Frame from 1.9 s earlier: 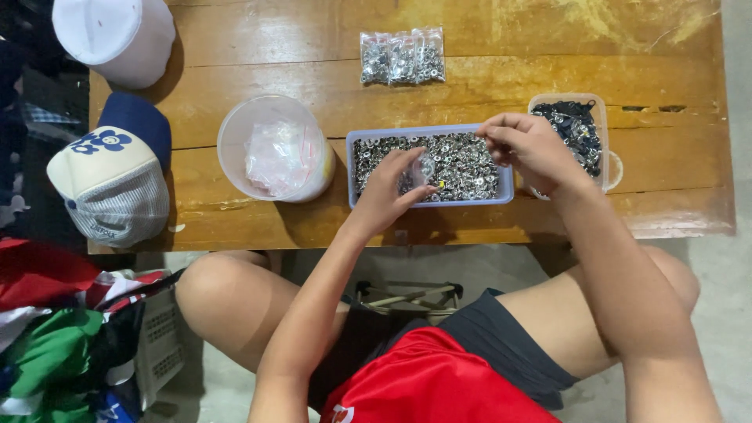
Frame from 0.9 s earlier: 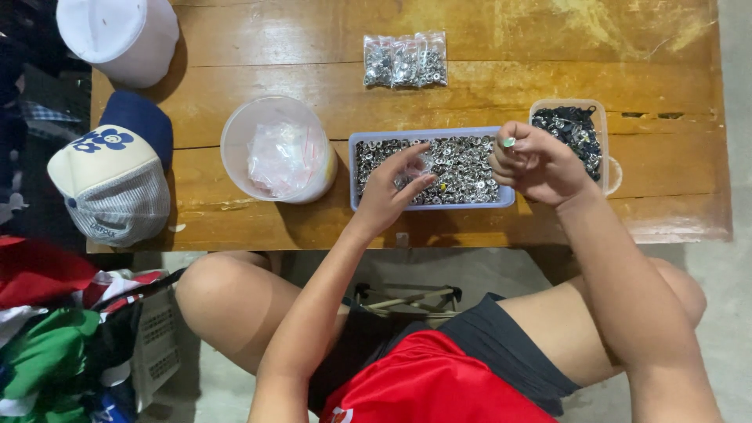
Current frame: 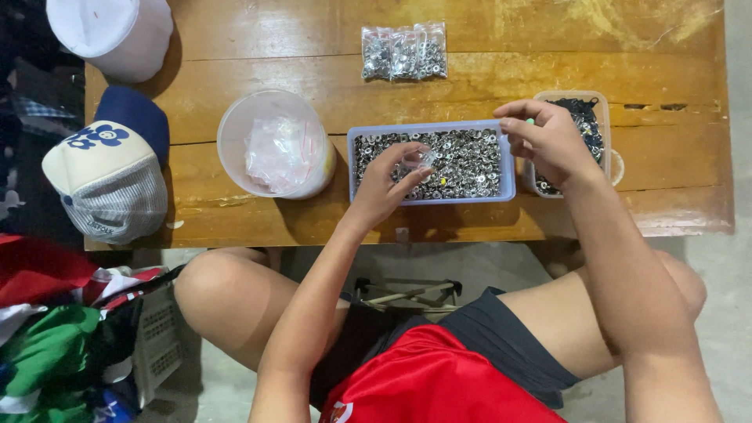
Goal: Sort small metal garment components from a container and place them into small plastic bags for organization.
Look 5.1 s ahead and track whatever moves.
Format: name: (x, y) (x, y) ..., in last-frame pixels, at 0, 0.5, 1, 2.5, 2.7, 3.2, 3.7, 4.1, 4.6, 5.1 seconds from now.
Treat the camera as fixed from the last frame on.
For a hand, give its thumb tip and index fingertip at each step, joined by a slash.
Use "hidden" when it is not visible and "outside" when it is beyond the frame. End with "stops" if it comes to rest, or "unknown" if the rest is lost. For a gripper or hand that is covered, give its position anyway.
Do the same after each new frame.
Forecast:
small clear zip bag with metal snaps: (415, 162) (409, 156) (406, 155) (414, 185) (411, 183) (408, 165) (413, 165) (416, 173) (416, 162) (419, 163)
left hand: (431, 172)/(429, 145) (424, 165)/(424, 140) (421, 161)/(421, 136) (425, 173)/(431, 158) (426, 172)/(429, 158) (427, 168)/(414, 137) (433, 183)/(425, 148) (435, 200)/(428, 150) (432, 181)/(420, 142) (438, 183)/(423, 140)
right hand: (501, 125)/(497, 113) (476, 155)/(477, 151) (479, 134)/(468, 144) (431, 170)/(421, 164) (429, 164)/(421, 161) (454, 148)/(438, 148) (445, 149)/(443, 152) (445, 154)/(438, 154) (457, 159)/(438, 144) (448, 157)/(426, 151)

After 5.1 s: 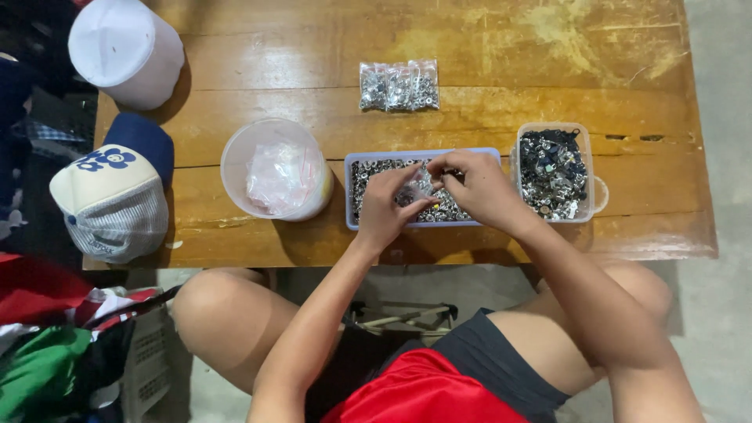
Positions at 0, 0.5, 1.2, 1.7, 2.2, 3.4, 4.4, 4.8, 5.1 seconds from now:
small clear zip bag with metal snaps: (419, 186) (418, 190) (413, 195) (413, 194) (410, 196) (425, 176) (359, 168) (358, 166) (358, 160)
left hand: (437, 204)/(422, 164) (434, 206)/(423, 167) (432, 205)/(423, 168) (430, 205)/(424, 168) (430, 201)/(424, 170) (434, 201)/(422, 180) (384, 179)/(378, 174) (392, 176)/(373, 143) (389, 174)/(379, 137)
right hand: (446, 180)/(426, 174) (437, 183)/(424, 185) (435, 195)/(424, 188) (435, 196)/(427, 189) (426, 199)/(423, 186) (427, 201)/(429, 175) (470, 165)/(467, 151) (482, 187)/(475, 177) (461, 220)/(456, 219)

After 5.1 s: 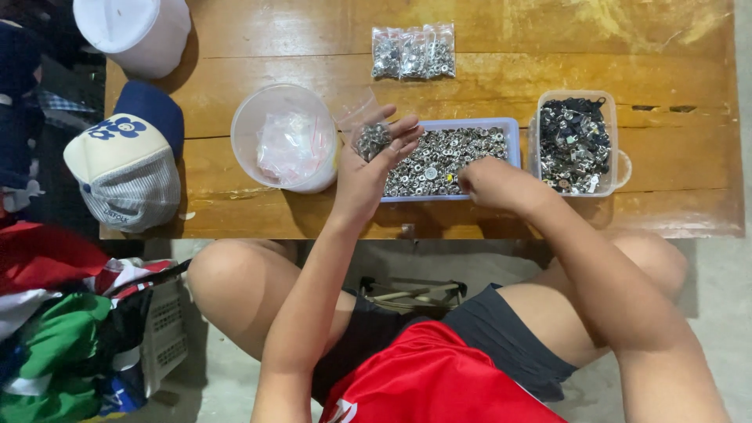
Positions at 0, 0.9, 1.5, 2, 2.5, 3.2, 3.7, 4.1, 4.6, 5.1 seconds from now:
small clear zip bag with metal snaps: (367, 130) (371, 138) (375, 138) (375, 138) (378, 138) stops
left hand: (399, 145)/(389, 105) (399, 146)/(393, 118) (403, 148)/(396, 123) (404, 147)/(399, 123) (406, 149)/(403, 126) stops
right hand: (473, 195)/(468, 195) (459, 170)/(459, 170) (471, 160)/(477, 160) (457, 178)/(445, 181) (448, 185)/(447, 183) (485, 116)/(471, 132) (498, 150)/(494, 143) (495, 144)/(491, 143) (482, 150)/(478, 150) (481, 142)/(478, 148)

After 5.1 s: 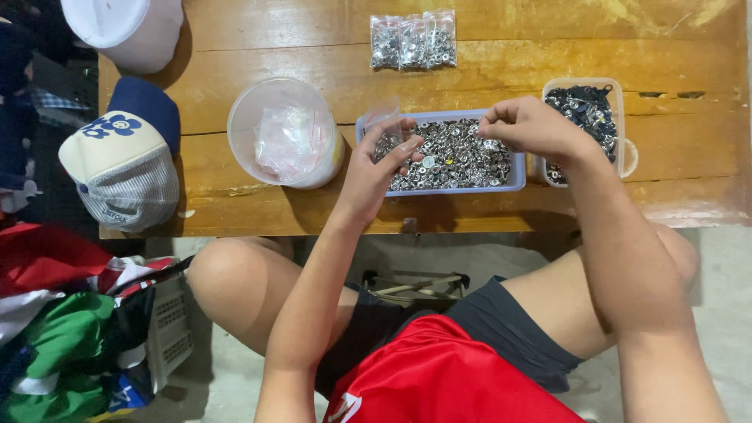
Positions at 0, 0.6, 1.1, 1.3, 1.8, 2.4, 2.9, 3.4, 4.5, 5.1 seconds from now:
small clear zip bag with metal snaps: (383, 134) (407, 148) (408, 146) (384, 138) (383, 135) (396, 141) stops
handful of small metal snaps: hidden hidden (448, 159) (452, 157) (463, 149) (478, 138) hidden hidden hidden hidden
left hand: (412, 144)/(409, 120) (441, 155)/(431, 137) (438, 149)/(424, 129) (381, 119)/(391, 108) (389, 127)/(396, 110) (425, 141)/(422, 123) (390, 134)/(421, 115) (384, 133)/(415, 114) (390, 129)/(415, 113) (394, 130)/(418, 117)
right hand: (484, 134)/(481, 140) (455, 137)/(450, 150) (444, 128)/(430, 144) (461, 123)/(459, 130) (453, 157)/(450, 153) (485, 105)/(468, 126) (504, 124)/(505, 123) (496, 136)/(495, 134) (512, 87)/(511, 97) (472, 35)/(468, 19)

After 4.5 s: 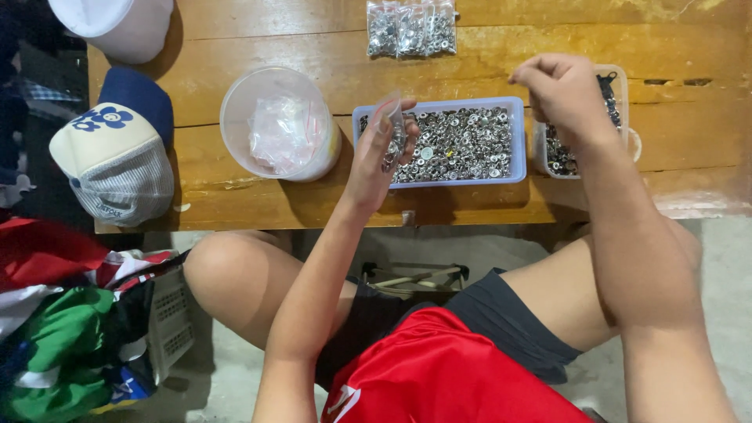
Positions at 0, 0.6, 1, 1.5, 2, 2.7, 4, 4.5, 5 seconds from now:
small clear zip bag with metal snaps: (394, 134) (393, 130) (398, 126) (369, 138) (427, 168) (406, 159) (420, 169) (478, 49) (459, 32)
handful of small metal snaps: hidden hidden hidden (551, 96) (472, 133) hidden hidden hidden hidden
left hand: (386, 120)/(413, 102) (390, 120)/(416, 106) (395, 113)/(418, 102) (351, 112)/(397, 97) (452, 178)/(434, 138) (437, 160)/(411, 148) (419, 175)/(416, 166) (426, 191)/(422, 168) (411, 189)/(409, 165)
right hand: (514, 75)/(512, 86) (473, 20)/(469, 3) (471, 12)/(467, 24) (551, 61)/(549, 79) (499, 102)/(470, 115) (455, 154)/(444, 123) (418, 187)/(415, 155) (474, 66)/(476, 58) (467, 51)/(473, 29)

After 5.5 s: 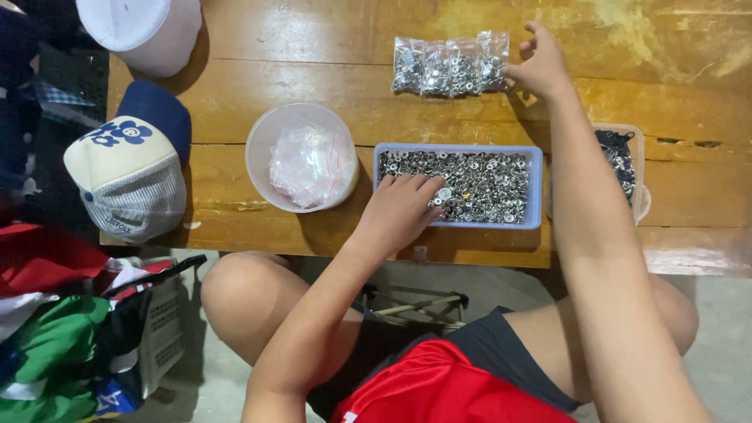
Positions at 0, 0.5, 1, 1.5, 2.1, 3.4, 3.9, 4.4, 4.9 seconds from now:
small clear zip bag with metal snaps: (492, 63) (516, 72) stops
small empty clear zip bag: hidden hidden hidden hidden (304, 117) (461, 231) (464, 215) (480, 211) (487, 204)
left hand: (439, 209)/(439, 185) (414, 178)/(405, 158) (325, 154)/(311, 122) (329, 144)/(309, 144) (313, 101)/(302, 127) (479, 238)/(465, 225) (473, 226)/(465, 224) (475, 222)/(479, 220) (473, 212)/(476, 215)
right hand: (501, 73)/(525, 24) (625, 123)/(632, 100) (595, 144)/(596, 125) (581, 150)/(581, 133) (582, 154)/(580, 140) (477, 225)/(470, 226) (480, 222)/(480, 217) (491, 214)/(487, 213) (496, 209)/(491, 210)

